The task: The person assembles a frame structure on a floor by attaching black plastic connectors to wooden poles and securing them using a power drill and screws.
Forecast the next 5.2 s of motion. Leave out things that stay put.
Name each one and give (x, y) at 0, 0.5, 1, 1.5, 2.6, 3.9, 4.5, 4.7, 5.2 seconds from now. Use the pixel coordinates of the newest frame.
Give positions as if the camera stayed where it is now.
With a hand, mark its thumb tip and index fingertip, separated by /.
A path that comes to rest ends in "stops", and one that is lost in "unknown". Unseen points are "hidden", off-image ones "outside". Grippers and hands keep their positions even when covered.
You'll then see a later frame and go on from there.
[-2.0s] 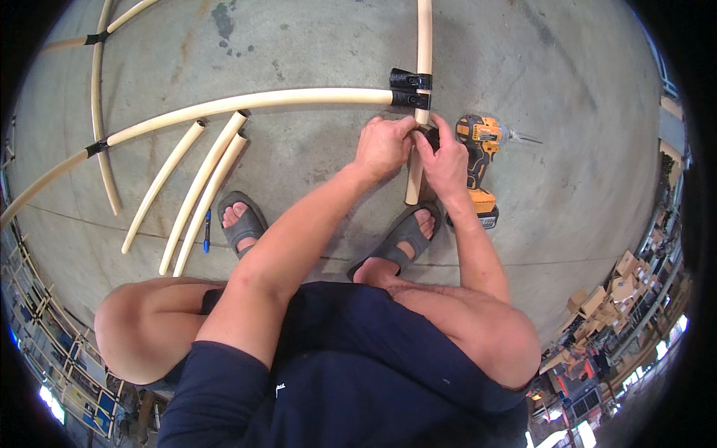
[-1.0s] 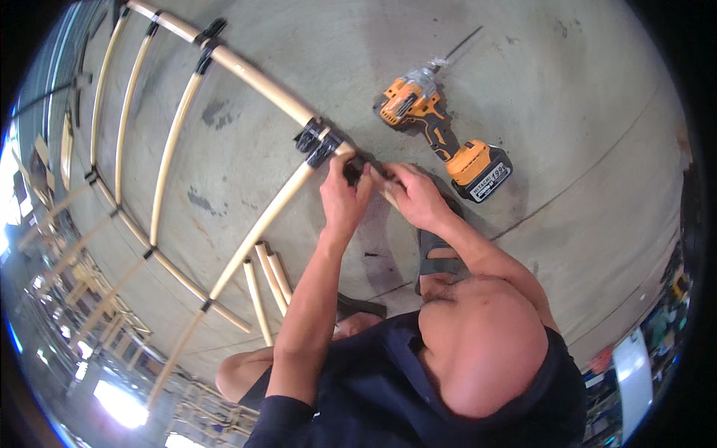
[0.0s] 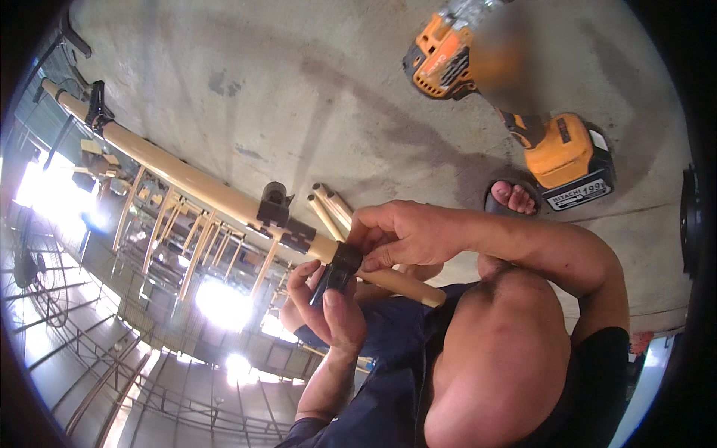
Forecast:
black plastic connector: (337, 272) (301, 337) (347, 264) (397, 155) (412, 129) (421, 129) (417, 128) (414, 129) (407, 139)
left hand: (321, 289)/(315, 258) (287, 362)/(275, 335) (345, 274)/(322, 264) (409, 154)/(376, 135) (362, 130)/(414, 121) (397, 138)/(407, 132) (395, 141)/(404, 134) (394, 143)/(403, 135) (397, 139)/(401, 127)
right hand: (363, 265)/(351, 253) (343, 327)/(318, 322) (370, 213)/(336, 202) (438, 152)/(400, 133) (427, 115)/(426, 105) (428, 117)/(420, 109) (422, 113)/(415, 108) (421, 116)/(414, 109) (396, 165)/(387, 135)

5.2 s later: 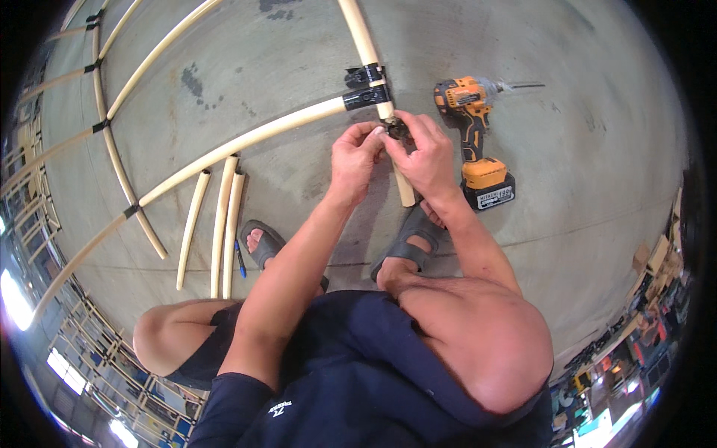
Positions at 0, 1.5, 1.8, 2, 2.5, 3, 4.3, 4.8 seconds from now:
right hand: (384, 139)/(397, 114) (401, 140)/(407, 114) (403, 141)/(408, 116) (403, 141)/(409, 115) (406, 140)/(410, 116) (412, 124)/(406, 124) (400, 122)/(399, 129) (402, 122)/(399, 129)

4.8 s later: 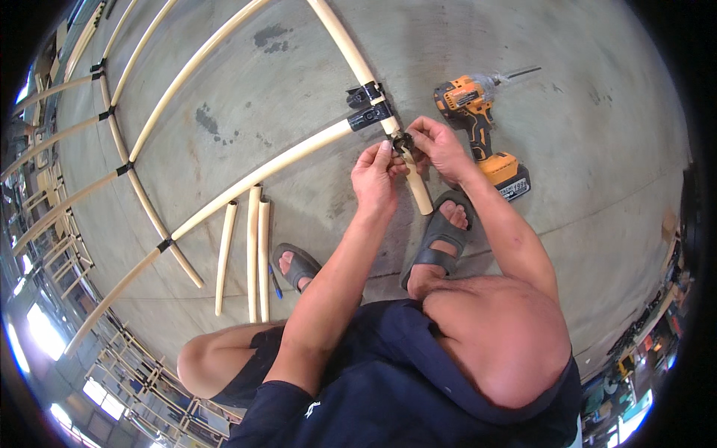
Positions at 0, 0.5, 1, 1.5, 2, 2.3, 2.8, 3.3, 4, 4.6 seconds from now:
left hand: (384, 145)/(389, 143) (387, 144)/(388, 140) (387, 146)/(389, 141) (395, 150)/(390, 140) (403, 151)/(392, 139) (400, 151)/(390, 139) (401, 151)/(393, 138) (415, 147)/(400, 133) (274, 238)/(262, 235) unknown
right hand: (410, 132)/(408, 139) (409, 134)/(407, 136) (410, 125)/(409, 136) (412, 136)/(405, 136) (408, 131)/(413, 137) (410, 126)/(413, 141) (413, 134)/(415, 144) (422, 129)/(421, 138) (438, 117)/(440, 134) (331, 76)/(291, 17)

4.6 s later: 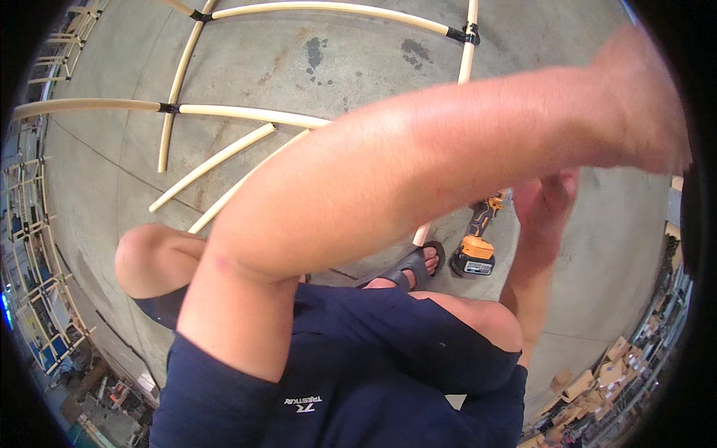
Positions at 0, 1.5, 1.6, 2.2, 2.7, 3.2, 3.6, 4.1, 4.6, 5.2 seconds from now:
orange cordless drill: (479, 230) (479, 230) (479, 230) (479, 230) (495, 217) (509, 255) (499, 252) (505, 241) stops
short beige pole: hidden (550, 273) (559, 271) (427, 89) (360, 153) (446, 207) (446, 209) (450, 211) (436, 214) (447, 212)
left hand: (653, 136)/(645, 113) (464, 199)/(459, 191) (466, 198)/(459, 192) (446, 190)/(444, 171) (439, 182)/(431, 169) (430, 196)/(414, 193) (431, 195)/(412, 195) (437, 197)/(422, 198) (432, 198)/(409, 199) (438, 199)/(423, 191)
right hand: (545, 156)/(533, 112) (531, 263)/(522, 254) (533, 250)/(525, 246) (464, 186)/(478, 163) (486, 228)/(507, 212) (507, 255)/(499, 253) (496, 253)/(488, 249) (502, 242)/(496, 242) stops

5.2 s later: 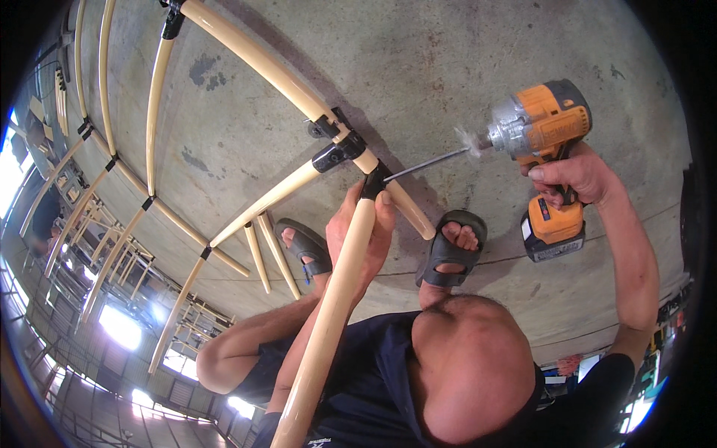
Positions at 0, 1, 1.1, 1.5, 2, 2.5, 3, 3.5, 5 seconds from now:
black plastic connector: (327, 124) (327, 124) (327, 124) (327, 124) (327, 124) (327, 124) (327, 124) (327, 124) (330, 98)
orange cordless drill: (547, 157) (538, 140) (537, 148) (534, 147) (540, 128) (564, 156) (625, 83) (615, 107) (615, 107)
short beige pole: (333, 314) (325, 331) (315, 345) (258, 400) (216, 348) outside (467, 446) outside outside
left hand: (387, 195)/(369, 193) (385, 184)/(368, 183) (386, 180)/(370, 183) (385, 168)/(372, 173) (395, 154)/(378, 153) (415, 145)/(395, 141) (417, 143)/(401, 142) (155, 75)/(155, 63) unknown
right hand: (534, 173)/(529, 170) (528, 161)/(520, 153) (529, 162)/(520, 155) (532, 142)/(530, 134) (547, 113)/(540, 118) (571, 112)/(558, 114) (598, 47)/(586, 46) (606, 85)/(608, 69) (372, 50)/(361, 31)

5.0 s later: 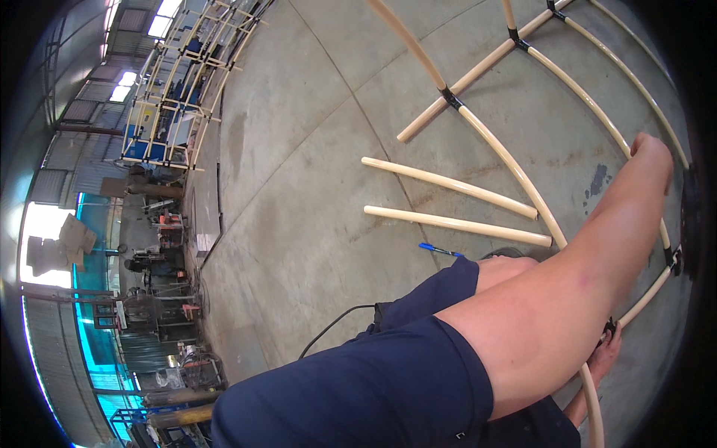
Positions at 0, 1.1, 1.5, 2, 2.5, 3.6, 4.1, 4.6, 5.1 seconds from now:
black plastic connector: (611, 328) (608, 326) (620, 316) (654, 293) (666, 275) stops
orange cordless drill: (559, 441) (559, 441) (559, 441) (559, 441) (559, 441) (514, 430) (540, 375) hidden hidden
pair of short beige poles: (453, 204) (453, 204) (453, 204) (453, 204) (453, 204) (540, 227) (543, 179) (606, 73) hidden
right hand: (610, 332)/(617, 323) (604, 335)/(616, 320) (606, 326)/(618, 314) (645, 295)/(653, 291) (632, 345)/(640, 348) (505, 440)/(525, 432) (538, 380)/(562, 353) unknown

